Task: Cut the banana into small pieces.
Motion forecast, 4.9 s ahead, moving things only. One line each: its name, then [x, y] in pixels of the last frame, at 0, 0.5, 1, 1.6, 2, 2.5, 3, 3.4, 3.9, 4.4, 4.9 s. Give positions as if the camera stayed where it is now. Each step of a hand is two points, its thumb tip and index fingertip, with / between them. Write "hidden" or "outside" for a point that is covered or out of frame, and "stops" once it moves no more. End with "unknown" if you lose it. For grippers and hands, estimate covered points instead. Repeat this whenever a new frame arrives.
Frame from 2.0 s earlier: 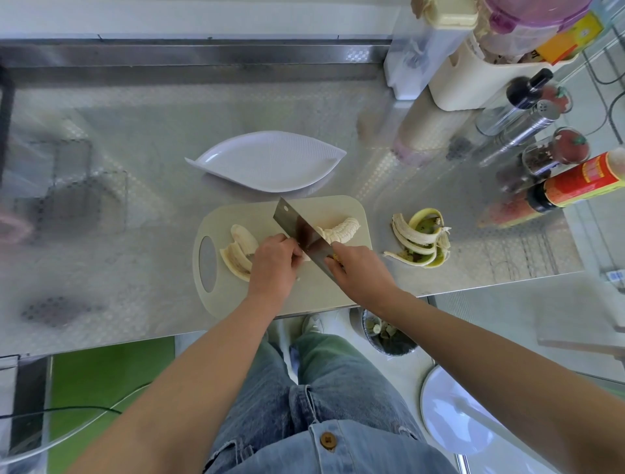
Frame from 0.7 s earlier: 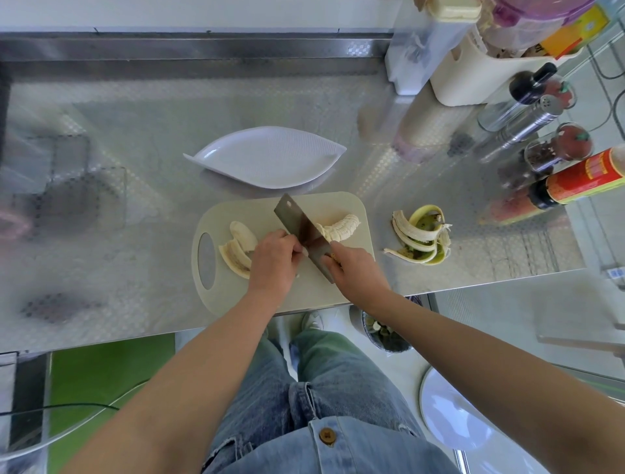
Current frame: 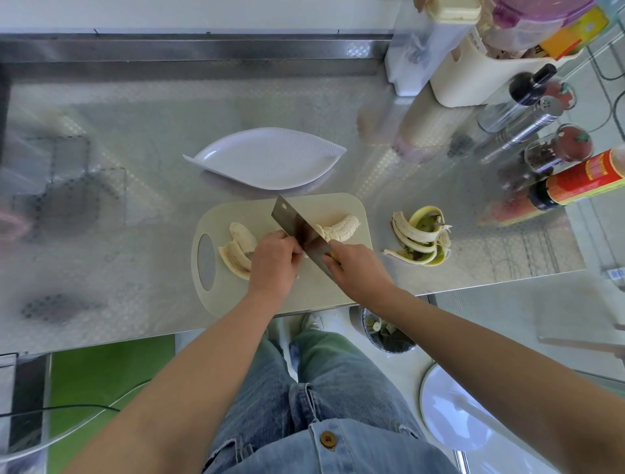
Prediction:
steel cleaver: [305, 236] [309, 233] [304, 239] [304, 242] [321, 241] [329, 244] [322, 229] [321, 237] [323, 257] [320, 242] [317, 235]
long peeled banana, sliced: [335, 231] [338, 230] [335, 232] [337, 231] [337, 231] [335, 228] [332, 213] [328, 224] [327, 246] [321, 233] [320, 225]
curved peeled banana piece: [234, 260] [234, 260] [234, 260] [223, 251] [223, 251] [224, 250] [224, 250] [224, 250] hidden hidden hidden
left hand: [299, 255]/[297, 255] [296, 255]/[297, 257] [297, 255]/[296, 256] [272, 249]/[271, 241] [252, 241]/[251, 225] [290, 254]/[286, 250] [298, 255]/[273, 221] [298, 265]/[267, 210] [290, 284]/[261, 216] [293, 286]/[256, 209] [293, 285]/[255, 209]
right hand: [327, 251]/[331, 255] [328, 251]/[332, 258] [325, 256]/[330, 262] [322, 260]/[332, 269] [347, 249]/[361, 254] [348, 238]/[355, 233] [345, 222]/[349, 220] [343, 233]/[347, 230] [347, 254]/[354, 250] [343, 237]/[352, 229] [342, 232]/[350, 227]

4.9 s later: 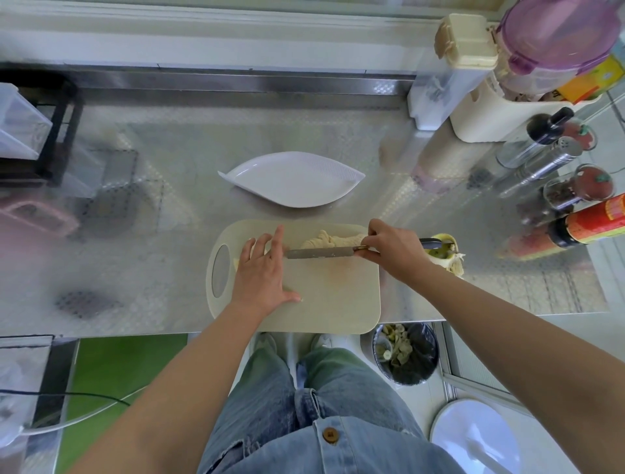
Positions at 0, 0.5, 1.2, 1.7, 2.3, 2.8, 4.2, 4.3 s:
steel cleaver: [332, 252] [327, 256] [313, 247] [334, 250] [326, 268] [322, 265] stops
curved peeled banana piece: hidden hidden [248, 265] [313, 286] stops
left hand: [305, 298]/[276, 224] [289, 281]/[271, 231] [257, 273]/[231, 255] [311, 288]/[310, 274] [310, 303]/[298, 282] [308, 301]/[307, 284] stops
right hand: [356, 251]/[364, 247] [349, 255]/[357, 251] [331, 256]/[339, 258] [352, 267]/[367, 284] [342, 285]/[349, 298] [340, 278]/[351, 294] [339, 284]/[346, 294] [340, 283]/[348, 296]

